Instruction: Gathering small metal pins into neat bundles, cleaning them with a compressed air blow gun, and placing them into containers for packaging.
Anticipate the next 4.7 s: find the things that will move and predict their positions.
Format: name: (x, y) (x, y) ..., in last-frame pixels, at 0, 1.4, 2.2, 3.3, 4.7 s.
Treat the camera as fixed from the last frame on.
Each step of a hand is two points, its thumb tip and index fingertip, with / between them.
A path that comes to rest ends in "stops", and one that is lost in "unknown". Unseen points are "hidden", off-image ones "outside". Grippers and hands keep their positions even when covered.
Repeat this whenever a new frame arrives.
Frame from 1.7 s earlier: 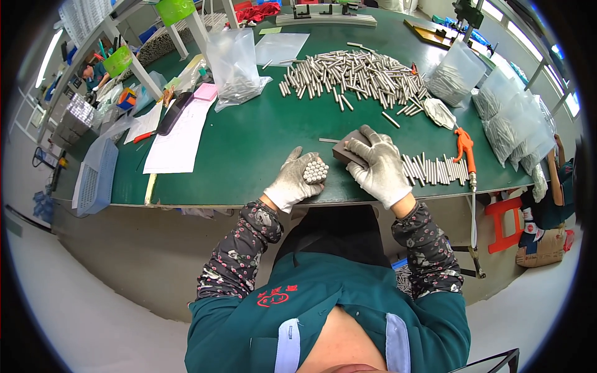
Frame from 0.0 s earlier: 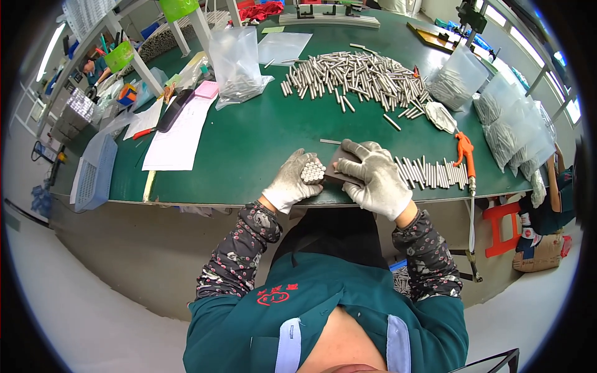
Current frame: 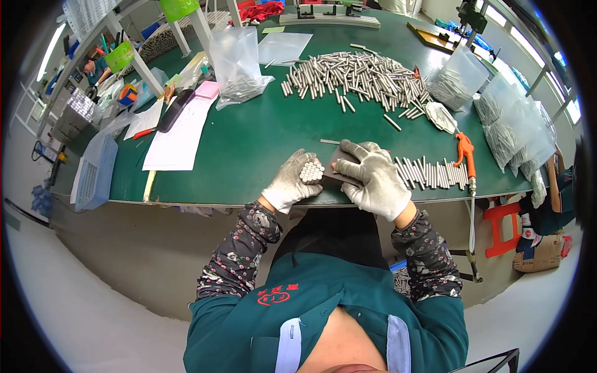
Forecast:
brown square sanding sponge: (344, 165) (346, 145) (364, 137) (350, 151) (350, 155)
right hand: (350, 185)/(339, 166) (346, 164)/(336, 147) (361, 147)/(355, 135) (354, 168)/(348, 147) (347, 172)/(346, 148)

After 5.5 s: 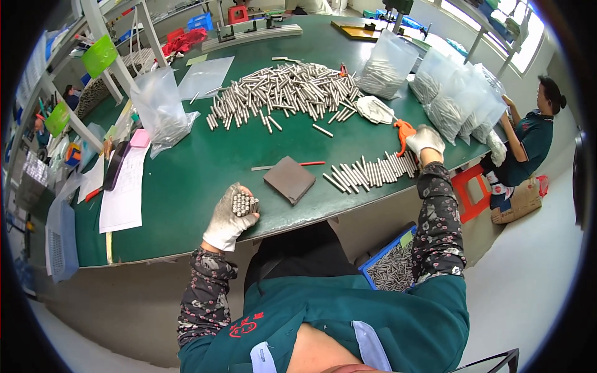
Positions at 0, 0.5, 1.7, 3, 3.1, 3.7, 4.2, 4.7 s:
orange air blow gun: (406, 133) (420, 117) (339, 228) (342, 218) (344, 218) (348, 220) (354, 213) (407, 127)
right hand: (409, 133)/(418, 133) (422, 135)/(419, 131) (347, 250)/(348, 235) (351, 239)/(352, 221) (353, 241)/(352, 221) (354, 244)/(353, 226) (358, 237)/(357, 220) (406, 139)/(406, 140)

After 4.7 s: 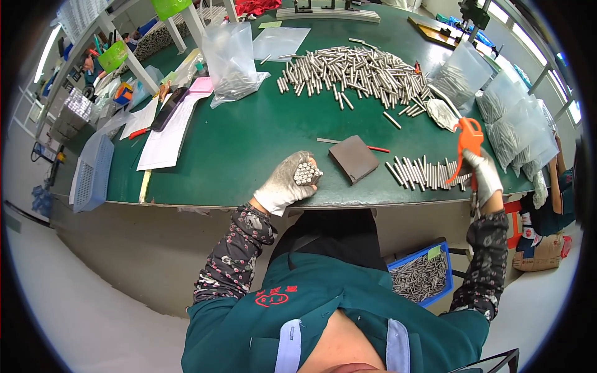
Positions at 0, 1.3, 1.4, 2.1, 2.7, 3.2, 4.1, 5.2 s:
bundle of metal pins: (306, 173) (303, 173) (299, 173) (305, 172) (303, 173) (281, 175) (311, 180) (337, 248)
brown square sanding sponge: (354, 159) (336, 161) (326, 170) (357, 143) (359, 155) stops
left hand: (319, 193)/(316, 170) (317, 191)/(312, 162) (317, 190)/(312, 161) (315, 192)/(313, 165) (313, 192)/(312, 161) (302, 202)/(301, 168) (289, 203)/(264, 162) (345, 260)/(337, 234)
right hand: (465, 151)/(464, 152) (340, 181)/(344, 146) (336, 188)/(336, 153) (349, 171)/(352, 142) (341, 175)/(356, 141) (272, 193)/(279, 166) (312, 153)/(309, 161) (334, 237)/(327, 236)

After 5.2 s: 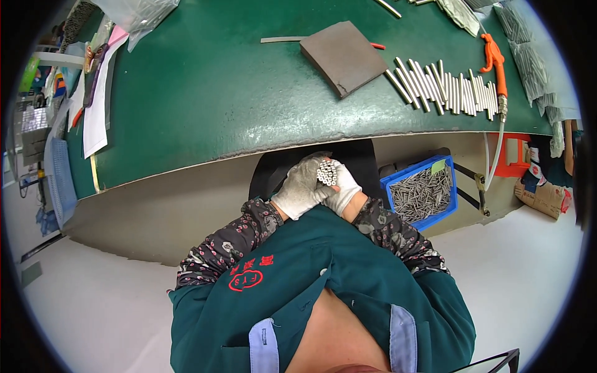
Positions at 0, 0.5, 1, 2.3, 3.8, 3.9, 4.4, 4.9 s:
bundle of metal pins: (326, 173) (328, 174) (330, 176) (300, 173) (310, 173) (311, 174) (319, 184) (320, 188)
orange air blow gun: (493, 56) (493, 56) (493, 56) (493, 56) (442, 249) (442, 264) (404, 200) (400, 188)
left hand: (337, 192)/(325, 157) (337, 193)/(327, 162) (340, 196)/(328, 160) (300, 158)/(296, 152) (319, 180)/(315, 167) (322, 183)/(316, 171) (327, 198)/(328, 177) (325, 202)/(327, 185)
right hand: (323, 157)/(313, 159) (320, 158)/(312, 160) (324, 160)/(313, 161) (461, 152)/(452, 142) (424, 283)/(390, 248) (428, 291)/(399, 257) (409, 219)/(427, 219) (406, 202)/(427, 205)

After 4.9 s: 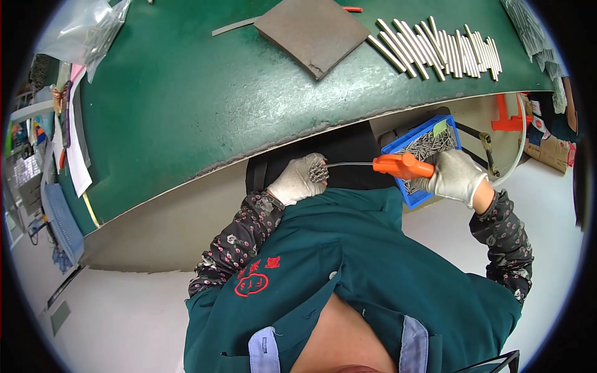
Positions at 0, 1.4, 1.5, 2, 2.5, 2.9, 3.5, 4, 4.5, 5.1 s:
bundle of metal pins: (318, 173) (318, 171) (318, 171) (317, 171) (319, 171) (317, 174) (312, 169) (309, 159) (301, 161) (309, 162)
orange air blow gun: (403, 166) (406, 171) (405, 168) (403, 170) (402, 165) (404, 176) (482, 143) (495, 24) (479, 9) (479, 9)
left hand: (326, 186)/(325, 169) (326, 187)/(321, 176) (326, 186)/(321, 175) (326, 188)/(322, 175) (327, 187)/(324, 173) (324, 189)/(321, 177) (322, 183)/(320, 166) (318, 175)/(316, 154) (308, 148)/(305, 141) (323, 170)/(311, 150)
right hand: (411, 178)/(434, 177) (415, 187)/(433, 183) (413, 187)/(431, 182) (411, 190)/(432, 186) (410, 185)/(431, 183) (412, 190)/(431, 187) (475, 165)/(469, 154) (509, 50)/(507, 28) (491, 82)/(491, 67) (309, 137)/(296, 147)

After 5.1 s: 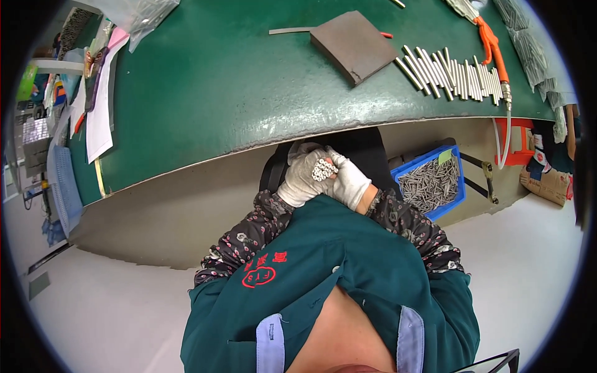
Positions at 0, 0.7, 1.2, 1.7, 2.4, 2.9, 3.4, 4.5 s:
bundle of metal pins: (324, 170) (321, 168) (322, 166) (324, 166) (280, 165) (250, 58) (240, 64) (169, 11)
brown square sanding sponge: (354, 46) (354, 46) (354, 46) (354, 46) (354, 46) (343, 34) (261, 64) (326, 76)
left hand: (336, 178)/(328, 158) (335, 185)/(325, 147) (336, 182)/(327, 145) (335, 180)/(331, 146) (306, 184)/(292, 147) (273, 78)/(248, 36) (275, 90)/(264, 43) (194, 18)/outside
right hand: (326, 147)/(313, 154) (324, 147)/(311, 153) (322, 148)/(308, 154) (326, 148)/(313, 151) (373, 164)/(359, 142) (334, 64)/(340, 6) (289, 81)/(250, 37) (327, 105)/(317, 59)

